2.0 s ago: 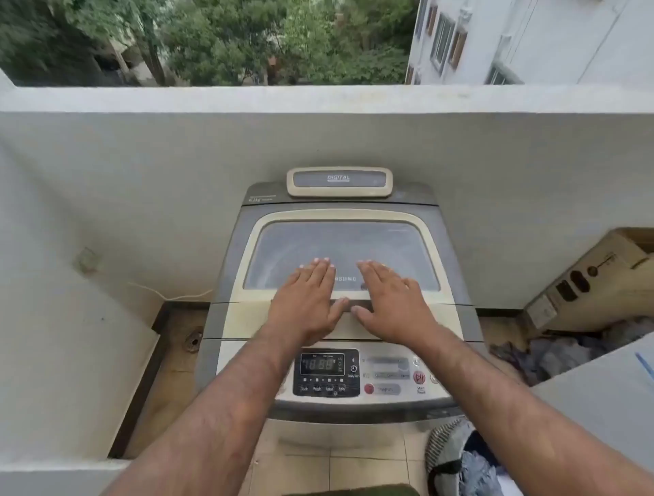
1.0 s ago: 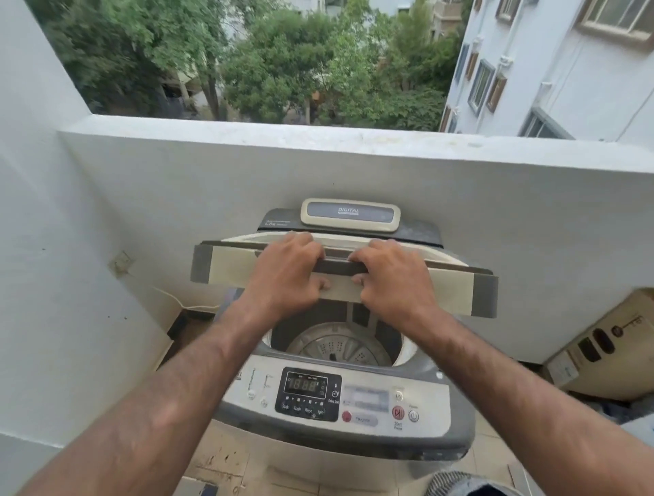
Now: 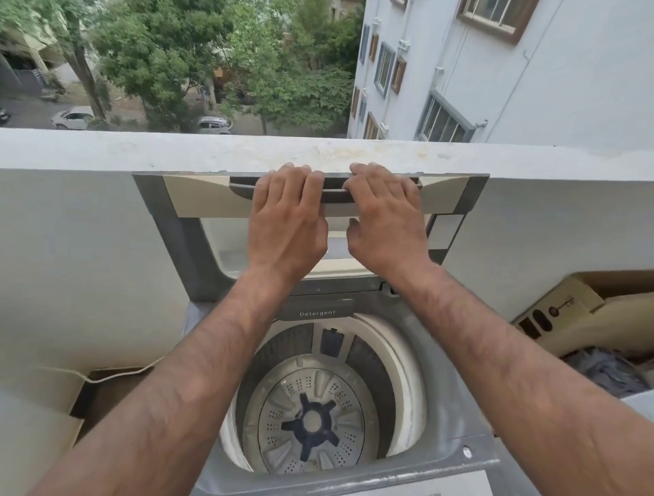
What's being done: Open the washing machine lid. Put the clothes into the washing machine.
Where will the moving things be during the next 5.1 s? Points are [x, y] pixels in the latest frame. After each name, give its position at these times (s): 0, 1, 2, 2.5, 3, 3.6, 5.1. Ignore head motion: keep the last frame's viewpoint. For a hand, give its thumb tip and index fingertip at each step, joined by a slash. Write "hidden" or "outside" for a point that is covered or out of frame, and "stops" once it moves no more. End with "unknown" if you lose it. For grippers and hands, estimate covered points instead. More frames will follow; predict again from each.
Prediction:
washing machine lid: [329, 240] [346, 257] stops
grey-blue garment: outside outside outside outside outside outside [341, 375]
left hand: [313, 209]/[311, 181] [454, 320]/[465, 260] outside outside outside outside [345, 396]/[318, 338]
right hand: [360, 223]/[348, 191] [481, 315]/[482, 255] outside outside outside outside [359, 385]/[345, 326]

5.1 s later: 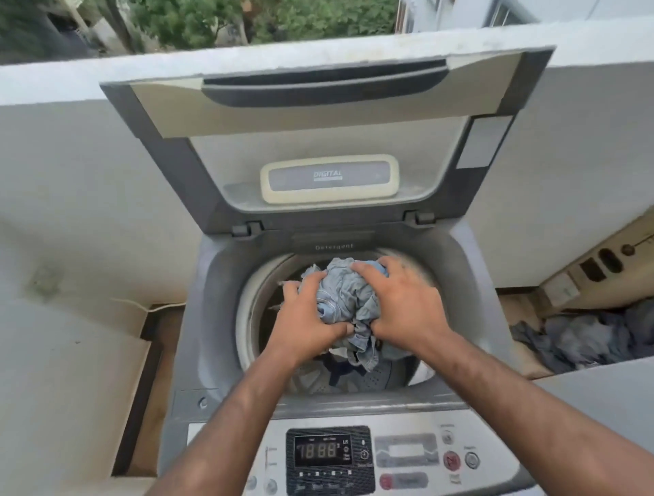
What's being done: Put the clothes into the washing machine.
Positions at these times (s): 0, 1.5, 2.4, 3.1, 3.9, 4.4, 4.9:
grey-blue garment: [349, 307] hidden hidden hidden hidden [387, 366] [387, 366]
navy and blue garment: [551, 458] [551, 458] [514, 445] [490, 450] outside outside [449, 303]
left hand: [353, 327]/[327, 271] outside [512, 458]/[503, 421] [505, 428]/[496, 429] outside outside [534, 207]/[527, 232]
right hand: [369, 318]/[355, 258] outside [514, 464]/[543, 455] [518, 438]/[521, 446] outside outside [585, 240]/[539, 244]

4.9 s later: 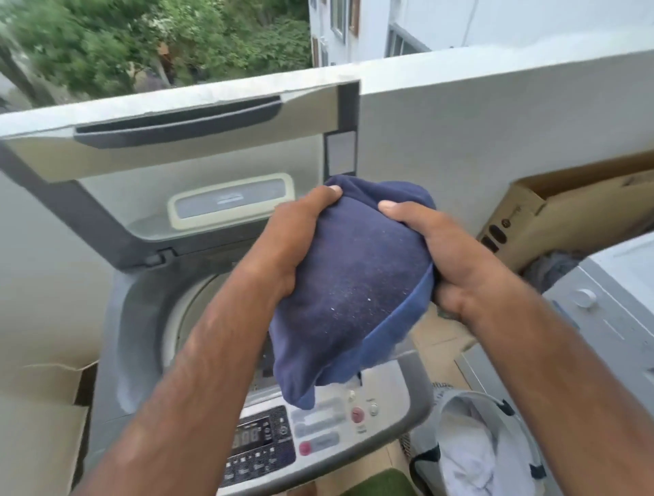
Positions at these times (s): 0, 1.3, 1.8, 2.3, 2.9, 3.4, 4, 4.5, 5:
navy and blue garment: [353, 286] [311, 356] stops
white garment: [468, 450] [468, 450] [468, 450] [468, 450] [468, 450] [458, 447] [474, 456] [558, 448] [489, 337]
left hand: [345, 191]/[355, 211] [275, 287]/[278, 303] [459, 289]/[455, 300] [554, 423]/[547, 412] [467, 469]/[469, 440] [448, 464]/[441, 424] [482, 443]/[473, 439] [565, 422]/[552, 410] [501, 315]/[482, 297]
right hand: [380, 208]/[365, 219] [287, 284]/[284, 290] [466, 298]/[460, 303] [554, 428]/[552, 412] [472, 476]/[487, 449] [449, 462]/[480, 443] [482, 453]/[496, 441] [568, 432]/[593, 407] [507, 318]/[544, 266]

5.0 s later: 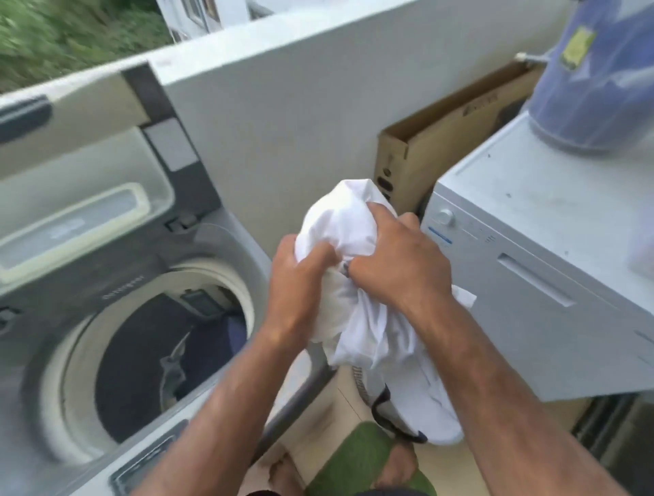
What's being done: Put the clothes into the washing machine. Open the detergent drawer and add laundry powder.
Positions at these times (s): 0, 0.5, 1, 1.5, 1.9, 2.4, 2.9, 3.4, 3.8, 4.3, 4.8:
white garment: [353, 276] [151, 294] [139, 335] [182, 363] [186, 370] stops
left hand: [335, 254]/[328, 243] [73, 290]/[85, 279] [71, 326]/[65, 316] [113, 341]/[114, 343] [93, 316]/[112, 309] [105, 311]/[107, 307] [91, 285]/[103, 287] [88, 285]/[110, 290] [96, 299]/[123, 303] [94, 309]/[123, 311] [127, 334]/[138, 334]
right hand: [343, 255]/[366, 199] [89, 277]/[116, 215] [83, 346]/[112, 284] [153, 339]/[150, 315] [124, 308]/[124, 291] [138, 288]/[137, 288] [131, 273]/[129, 277] [131, 266]/[133, 282] [143, 278]/[146, 293] [149, 292]/[153, 302] [150, 316]/[156, 316]

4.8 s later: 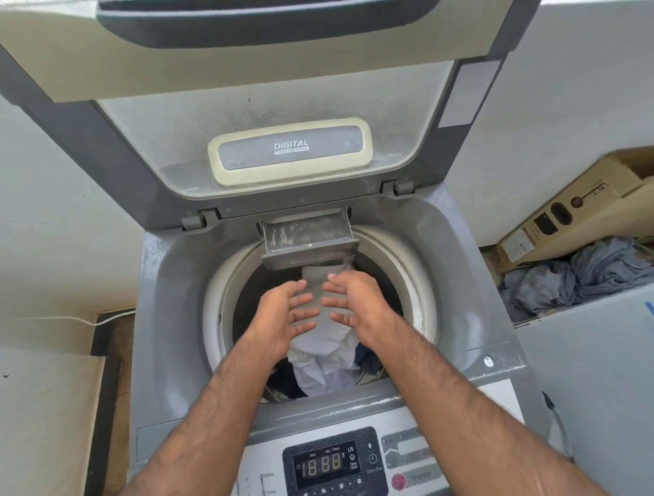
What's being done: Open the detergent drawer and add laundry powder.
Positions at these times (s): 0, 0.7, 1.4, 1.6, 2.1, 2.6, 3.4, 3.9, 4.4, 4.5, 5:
left hand: [304, 285]/[305, 285] [393, 272]/[396, 269] outside outside outside outside outside outside outside outside outside
right hand: [331, 277]/[329, 276] [411, 273]/[410, 249] outside outside outside outside outside outside outside outside outside

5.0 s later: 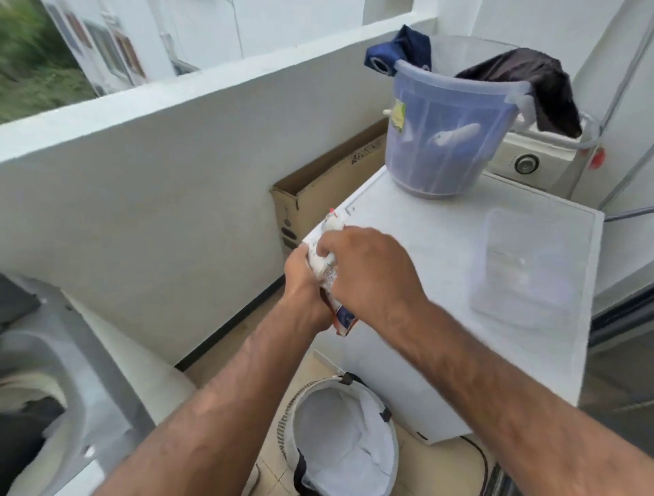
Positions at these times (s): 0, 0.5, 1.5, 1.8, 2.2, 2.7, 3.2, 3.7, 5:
white and orange laundry powder packet: [329, 271] [94, 352] outside outside outside outside outside outside outside
left hand: [320, 247]/[338, 253] [72, 332]/[73, 341] outside outside outside outside outside outside outside
right hand: [333, 269]/[320, 244] [45, 375]/outside outside outside outside outside outside outside outside

